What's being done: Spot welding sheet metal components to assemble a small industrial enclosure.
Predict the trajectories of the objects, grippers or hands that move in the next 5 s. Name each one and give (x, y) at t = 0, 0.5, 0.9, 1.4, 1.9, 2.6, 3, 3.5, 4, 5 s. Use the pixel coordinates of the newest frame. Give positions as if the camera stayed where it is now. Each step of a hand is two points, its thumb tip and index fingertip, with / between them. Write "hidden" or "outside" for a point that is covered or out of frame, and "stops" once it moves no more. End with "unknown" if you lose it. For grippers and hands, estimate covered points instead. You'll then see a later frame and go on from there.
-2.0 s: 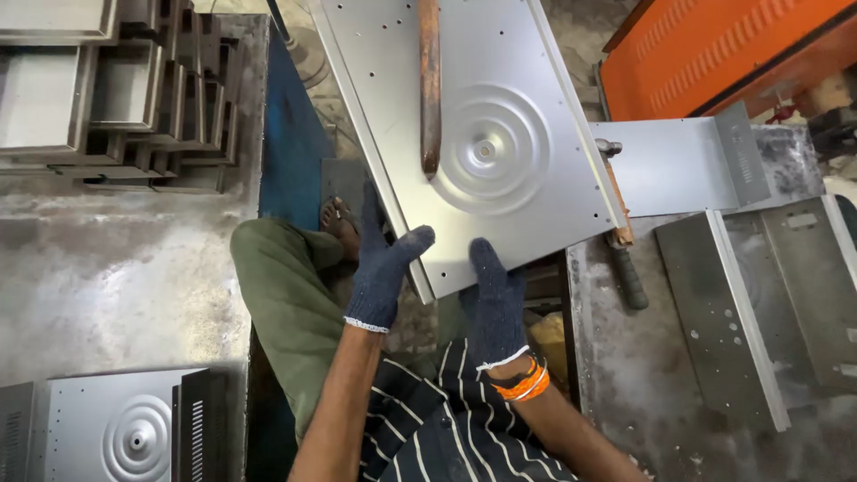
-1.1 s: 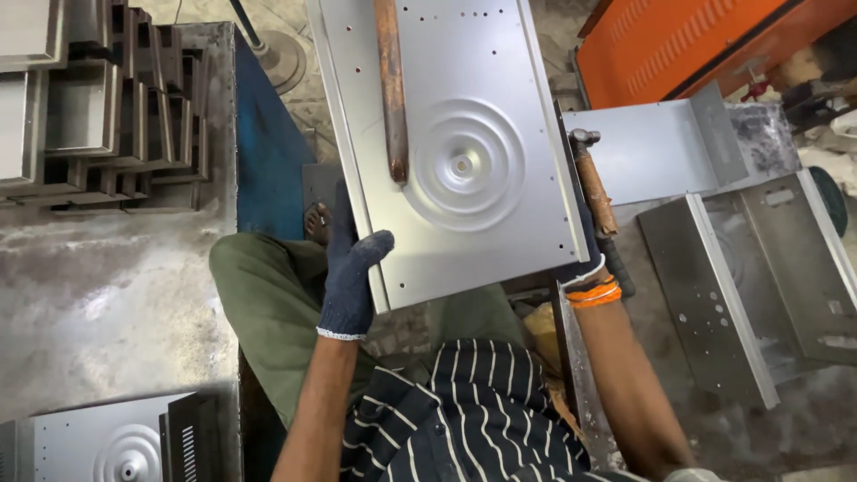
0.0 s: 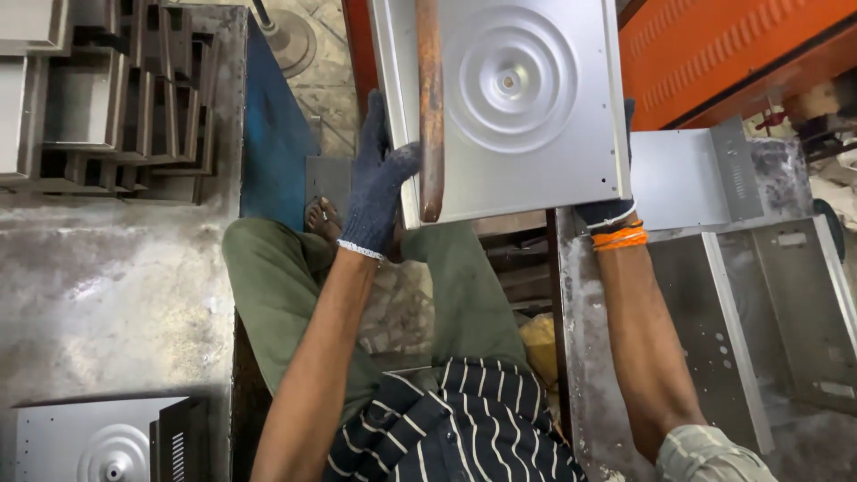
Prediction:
silver sheet metal enclosure with embossed rings and vents: (498, 80) (492, 79) (443, 109) (404, 122) (389, 126) (463, 122) (514, 109) (517, 109) (532, 118) (552, 98)
left hand: (414, 152)/(380, 93) (419, 154)/(384, 103) (412, 235)/(373, 176) (465, 247)/(385, 231) (239, 179)/(190, 166) (324, 185)/(298, 134) (383, 173)/(357, 124) (394, 175)/(373, 127) (403, 193)/(380, 146) (468, 227)/(412, 150)
right hand: (590, 126)/(566, 110) (581, 120)/(559, 104) (591, 121)/(571, 105) (531, 211)/(516, 182) (518, 211)/(510, 171) (617, 175)/(604, 165) (630, 176)/(647, 154) (667, 151)/(656, 143) (650, 176)/(659, 158) (654, 161)/(676, 140)

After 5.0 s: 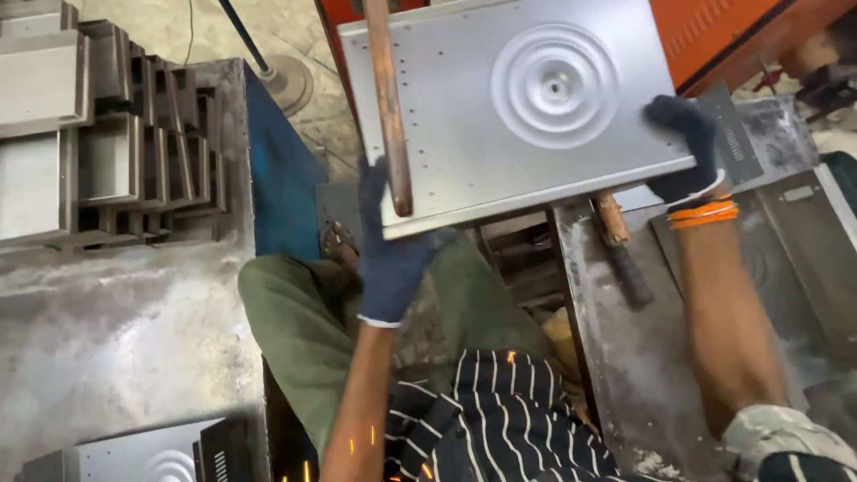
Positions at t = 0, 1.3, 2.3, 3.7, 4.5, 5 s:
silver sheet metal enclosure with embossed rings and vents: (509, 107) (373, 129) (360, 147) (363, 157) (376, 148) (385, 142)
left hand: (446, 237)/(382, 175) (314, 267)/(260, 219) (269, 250)/(220, 204) (265, 255)/(219, 210) (273, 244)/(228, 190) (273, 238)/(229, 183)
right hand: (624, 149)/(641, 126) (525, 166)/(519, 136) (638, 162)/(631, 53) (632, 106)/(632, 47) (511, 189)/(517, 155) (551, 168)/(535, 160)

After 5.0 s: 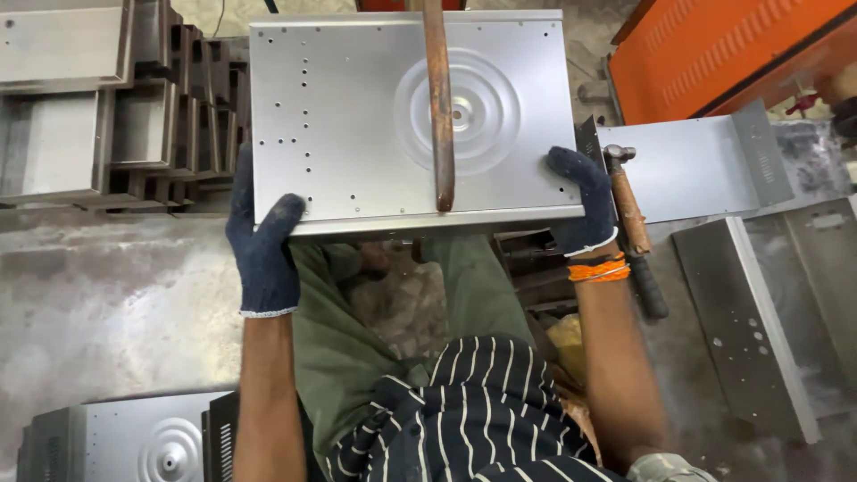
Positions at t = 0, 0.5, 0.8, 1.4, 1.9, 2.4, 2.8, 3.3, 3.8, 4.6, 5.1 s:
silver sheet metal enclosure with embossed rings and vents: (412, 123) (396, 122) (401, 131) (363, 135) (328, 143) (322, 144) (447, 149) (456, 175) (464, 173) (482, 182) (478, 183)
left hand: (294, 209)/(254, 149) (281, 208)/(236, 148) (285, 223)/(241, 164) (240, 225)/(196, 168) (205, 221)/(169, 168) (199, 234)/(165, 185) (311, 226)/(333, 203) (373, 163)/(353, 148) (385, 152)/(371, 144) (392, 166)/(382, 159) (393, 166)/(383, 159)
right hand: (576, 166)/(560, 156) (555, 163)/(545, 149) (550, 169)/(533, 155) (515, 168)/(493, 148) (478, 176)/(462, 149) (467, 181)/(447, 154) (595, 201)/(588, 188) (526, 173)/(569, 128) (417, 139)/(454, 165) (427, 150)/(464, 172) (431, 155)/(469, 175)

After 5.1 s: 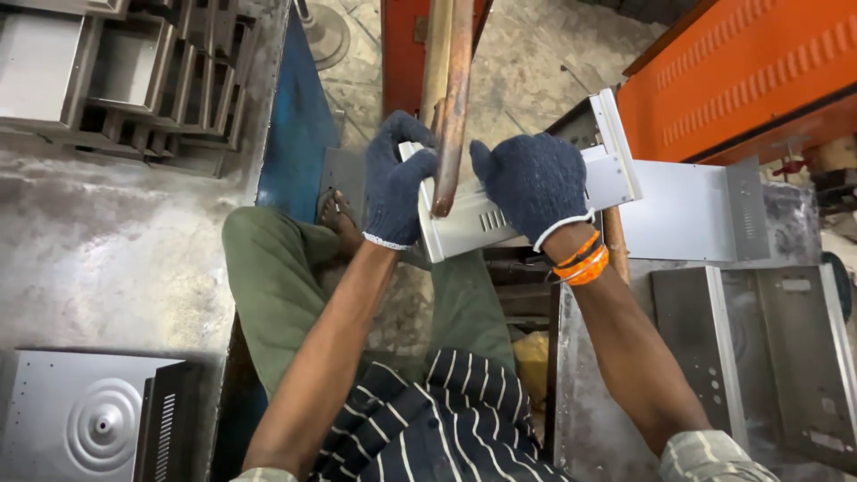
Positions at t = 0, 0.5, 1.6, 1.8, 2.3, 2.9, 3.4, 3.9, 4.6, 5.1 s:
silver sheet metal enclosure with embossed rings and vents: (516, 187) (519, 174) (523, 168) (528, 176) (540, 246) (520, 291) (528, 296) (465, 296) (360, 225) (347, 163)
left hand: (432, 156)/(423, 146) (434, 134)/(424, 127) (432, 136)/(426, 126) (433, 144)/(428, 136) (425, 210)/(424, 200) (411, 275)/(405, 249) (416, 285)/(381, 208) (299, 270)/(315, 263) (440, 210)/(406, 225) (430, 142)/(399, 157)
right hand: (472, 151)/(504, 178) (482, 142)/(498, 156) (483, 134)/(510, 156) (479, 139)/(515, 163) (489, 217)/(519, 236) (467, 269)/(490, 277) (487, 276)/(480, 265) (595, 286)/(583, 301) (527, 199)/(505, 171) (472, 144)/(472, 129)

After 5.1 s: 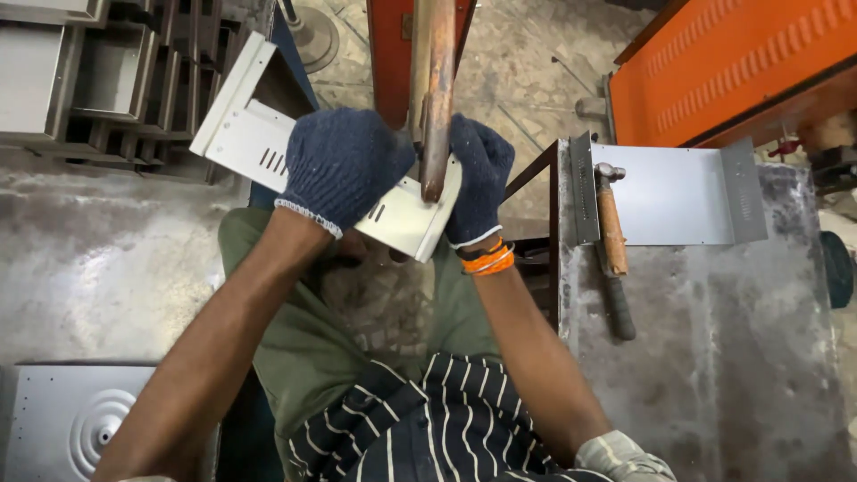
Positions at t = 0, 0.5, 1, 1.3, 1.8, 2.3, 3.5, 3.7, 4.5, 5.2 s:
silver sheet metal enclosure with embossed rings and vents: (325, 167) (330, 151) (343, 152) (344, 151) (344, 150) (345, 150) (351, 135) (355, 133) (353, 148) (469, 286)
left hand: (408, 143)/(378, 159) (411, 136)/(388, 145) (412, 145)/(387, 153) (415, 138)/(389, 150) (415, 138)/(391, 147) (412, 135)/(384, 153) (425, 110)/(398, 123) (433, 113)/(405, 131) (423, 136)/(400, 149) (495, 237)/(456, 274)
right hand: (452, 142)/(451, 127) (454, 143)/(464, 122) (456, 143)/(460, 124) (459, 142)/(463, 124) (454, 142)/(461, 120) (453, 142)/(459, 121) (475, 103)/(471, 123) (472, 114)/(474, 104) (465, 139)/(469, 120) (590, 180)/(530, 224)

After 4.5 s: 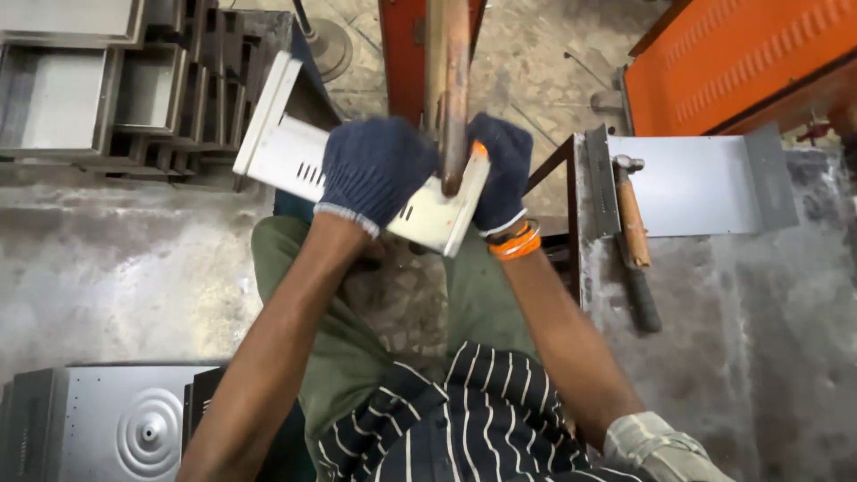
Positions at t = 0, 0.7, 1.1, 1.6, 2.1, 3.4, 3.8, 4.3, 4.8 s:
silver sheet metal enclosure with embossed rings and vents: (359, 167) (476, 302) (621, 410) (828, 401) (803, 333) (670, 358) stops
silver sheet metal enclosure with embossed rings and vents: hidden hidden hidden hidden hidden outside (25, 454) (16, 470) outside
left hand: (427, 146)/(405, 160) (502, 245)/(465, 282) (761, 440)/(680, 448) (758, 473)/(787, 419) (609, 343)/(612, 313) (281, 319)/(257, 303) (174, 426)/(132, 434) (122, 423)/(127, 427) outside
right hand: (469, 146)/(472, 128) (595, 185)/(536, 230) (808, 315)/(761, 366) outside (716, 250)/(727, 246) (337, 325)/(337, 316) (340, 327)/(340, 319) (329, 337)/(328, 327) (185, 473)/(142, 436)

